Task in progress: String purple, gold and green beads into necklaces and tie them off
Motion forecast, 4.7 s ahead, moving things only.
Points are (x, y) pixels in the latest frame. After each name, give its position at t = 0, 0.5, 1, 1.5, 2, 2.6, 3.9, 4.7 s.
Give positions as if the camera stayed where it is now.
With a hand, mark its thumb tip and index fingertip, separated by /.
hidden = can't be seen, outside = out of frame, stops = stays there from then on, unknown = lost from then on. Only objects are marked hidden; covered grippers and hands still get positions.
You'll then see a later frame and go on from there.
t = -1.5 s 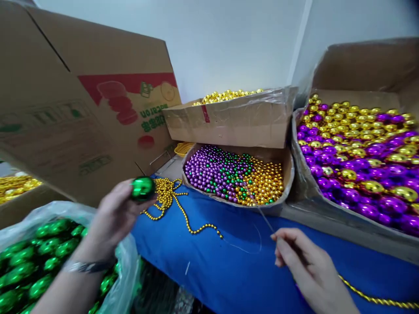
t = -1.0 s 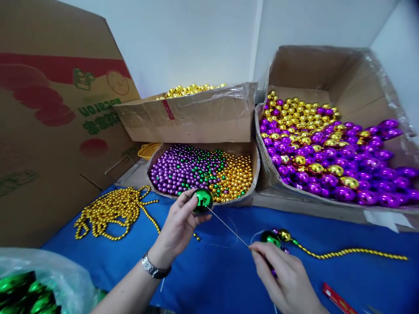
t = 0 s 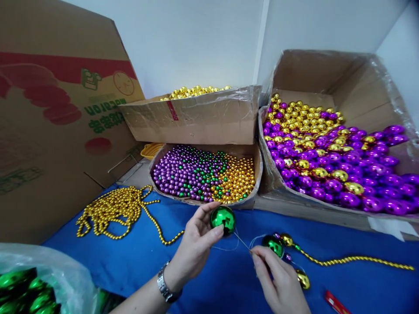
large green bead: (223, 220) (225, 226) (226, 226) (251, 237) (259, 237) (260, 232) (252, 238) (256, 253)
long beading needle: (243, 242) (243, 244) (244, 245) (238, 217) (247, 216) (248, 211) (265, 253) hidden
small gold bead: hidden hidden hidden hidden hidden (230, 194) (253, 220) (259, 255)
left hand: (224, 226)/(219, 205) (228, 239)/(222, 209) (228, 236)/(225, 209) (228, 188)/(232, 185) (223, 191)/(227, 193) (238, 183)/(242, 181) (249, 219)/(248, 206) (259, 222)/(260, 221)
right hand: (259, 259)/(250, 255) (256, 259)/(249, 255) (256, 258)/(249, 256) (266, 260)/(261, 255) (276, 262)/(270, 257) (279, 259)/(271, 257) (272, 262)/(265, 260) (295, 249)/(285, 239)

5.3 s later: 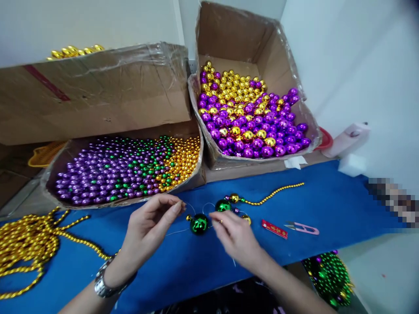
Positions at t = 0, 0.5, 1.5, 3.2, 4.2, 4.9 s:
large green bead: (200, 224) (213, 226) (292, 234) (198, 218) stops
long beading needle: hidden hidden outside (341, 158) (240, 185) (238, 201)
partly strung bead necklace: (234, 199) (234, 199) (233, 196) (225, 196) stops
small gold bead: (188, 218) (202, 242) (310, 233) (216, 225) stops
large purple bead: hidden hidden hidden hidden (218, 169) (221, 184)
left hand: (180, 208)/(180, 205) (186, 222)/(187, 207) (247, 229)/(250, 203) (227, 176)/(230, 169) (213, 165)/(221, 158) (225, 187)/(226, 174)
right hand: (219, 222)/(210, 215) (202, 225)/(196, 226) outside (330, 182)/(314, 178) (263, 214)/(252, 204) (255, 217)/(245, 209)

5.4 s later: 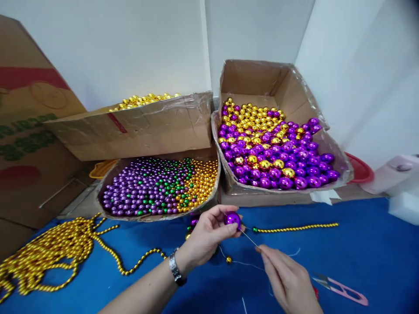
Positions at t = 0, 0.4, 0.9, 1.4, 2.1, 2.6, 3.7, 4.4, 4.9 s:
long beading needle: (249, 239) (241, 219) (226, 220) (229, 222) (247, 206) (256, 200) (242, 204) hidden hidden
large purple bead: (232, 222) (255, 235) (241, 239) (241, 236) (261, 229) (271, 223) (258, 228) (255, 232) (254, 235)
small green bead: hidden hidden (205, 189) (218, 203) (254, 218) (263, 211) (249, 215) (247, 221) (246, 226)
large gold bead: hidden hidden hidden hidden hidden hidden (239, 185) (240, 207) (237, 211)
left hand: (239, 228)/(238, 213) (195, 198)/(195, 198) (202, 188)/(207, 185) (217, 201)/(216, 199) (253, 166)/(257, 156) (252, 168)/(258, 159) (237, 180)/(239, 177) (243, 215)/(236, 197) (240, 221)/(234, 201)
right hand: (265, 261)/(256, 250) (268, 260)/(262, 247) (255, 257)/(245, 252) (256, 256)/(246, 251) (273, 249)/(262, 244) (283, 245)/(272, 239) (270, 250)/(262, 246) (268, 252)/(259, 246) (268, 254)/(258, 246)

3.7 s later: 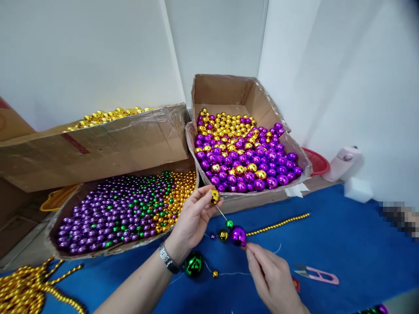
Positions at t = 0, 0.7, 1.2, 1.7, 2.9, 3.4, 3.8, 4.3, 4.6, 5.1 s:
long beading needle: (222, 215) hidden hidden hidden hidden hidden hidden hidden (217, 239) (214, 236)
large purple bead: (238, 236) (236, 241) (235, 244) (235, 247) (233, 251) (235, 254) (235, 253) (234, 254) stops
small green bead: (230, 224) (228, 231) (227, 236) (227, 239) (225, 242) (227, 245) (226, 244) stops
large gold bead: (214, 196) (216, 219) (214, 224) (212, 230) (210, 233) (208, 232) (206, 230) (206, 230) (204, 231) (198, 225)
left hand: (212, 192)/(214, 188) (220, 227)/(212, 209) (217, 233)/(210, 213) (215, 237)/(209, 218) (209, 238)/(207, 217) (211, 235)/(206, 217) (208, 234)/(203, 217) (208, 236)/(204, 219) (205, 235)/(204, 221) (201, 230)/(196, 215)
right hand: (251, 257)/(243, 254) (249, 259)/(241, 255) (249, 262)/(240, 255) (248, 263)/(239, 255) (246, 266)/(238, 266) (247, 264)/(238, 262) (247, 264)/(239, 260) (246, 265)/(238, 263) (244, 264)/(237, 268) (244, 264)/(237, 267)

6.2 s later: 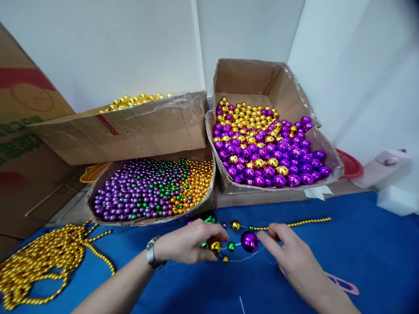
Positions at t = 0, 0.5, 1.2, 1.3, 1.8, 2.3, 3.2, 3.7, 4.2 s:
long beading needle: (238, 245) (226, 216) (226, 223) (228, 225) (228, 228) (228, 224) (228, 217) (209, 215) (212, 216)
large purple bead: (249, 241) (257, 229) (249, 243) (252, 245) (244, 244) (243, 245) (251, 250) (239, 244) (242, 244)
small green bead: (231, 247) (234, 218) (238, 233) (240, 235) (235, 233) (233, 236) (243, 242) (230, 236) (233, 235)
large gold bead: (215, 247) (213, 213) (208, 209) (208, 208) (217, 219) (220, 225) (238, 229) (220, 225) (222, 225)
small purple bead: hidden hidden hidden hidden hidden hidden hidden (196, 199) (205, 209)
left hand: (217, 258)/(232, 242) (218, 222)/(221, 205) (204, 205)/(206, 199) (203, 205)/(205, 199) (217, 223)/(215, 208) (219, 229)/(216, 213) (167, 202)/(167, 203) (190, 197)/(195, 195) (205, 212)/(205, 206)
right hand: (271, 243)/(256, 238) (275, 241)/(264, 232) (264, 255)/(254, 246) (265, 257)/(255, 247) (255, 254)/(247, 252) (252, 255)/(244, 252) (254, 255)/(248, 241) (248, 249)/(241, 236) (252, 247)/(245, 235)

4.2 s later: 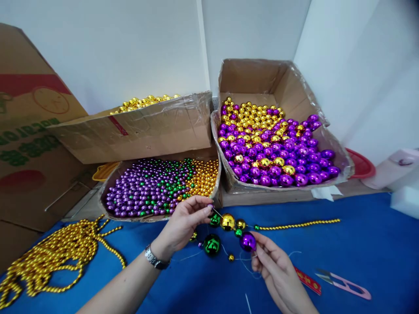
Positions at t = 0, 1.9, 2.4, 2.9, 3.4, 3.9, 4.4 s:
long beading needle: (218, 214) (266, 197) (248, 205) (199, 240) (212, 234) (217, 237) (213, 251)
small green bead: (239, 233) (258, 254) stops
large gold bead: (228, 223) (253, 261) stops
small purple bead: (211, 208) (247, 269) stops
large green bead: hidden hidden hidden (111, 238) (180, 232) (182, 231) (185, 224)
right hand: (258, 245)/(251, 233) (269, 231)/(258, 221) (259, 237)/(247, 231) (232, 267)/(218, 257) (245, 265)/(232, 253) (251, 261)/(239, 249) (245, 283)/(231, 270)

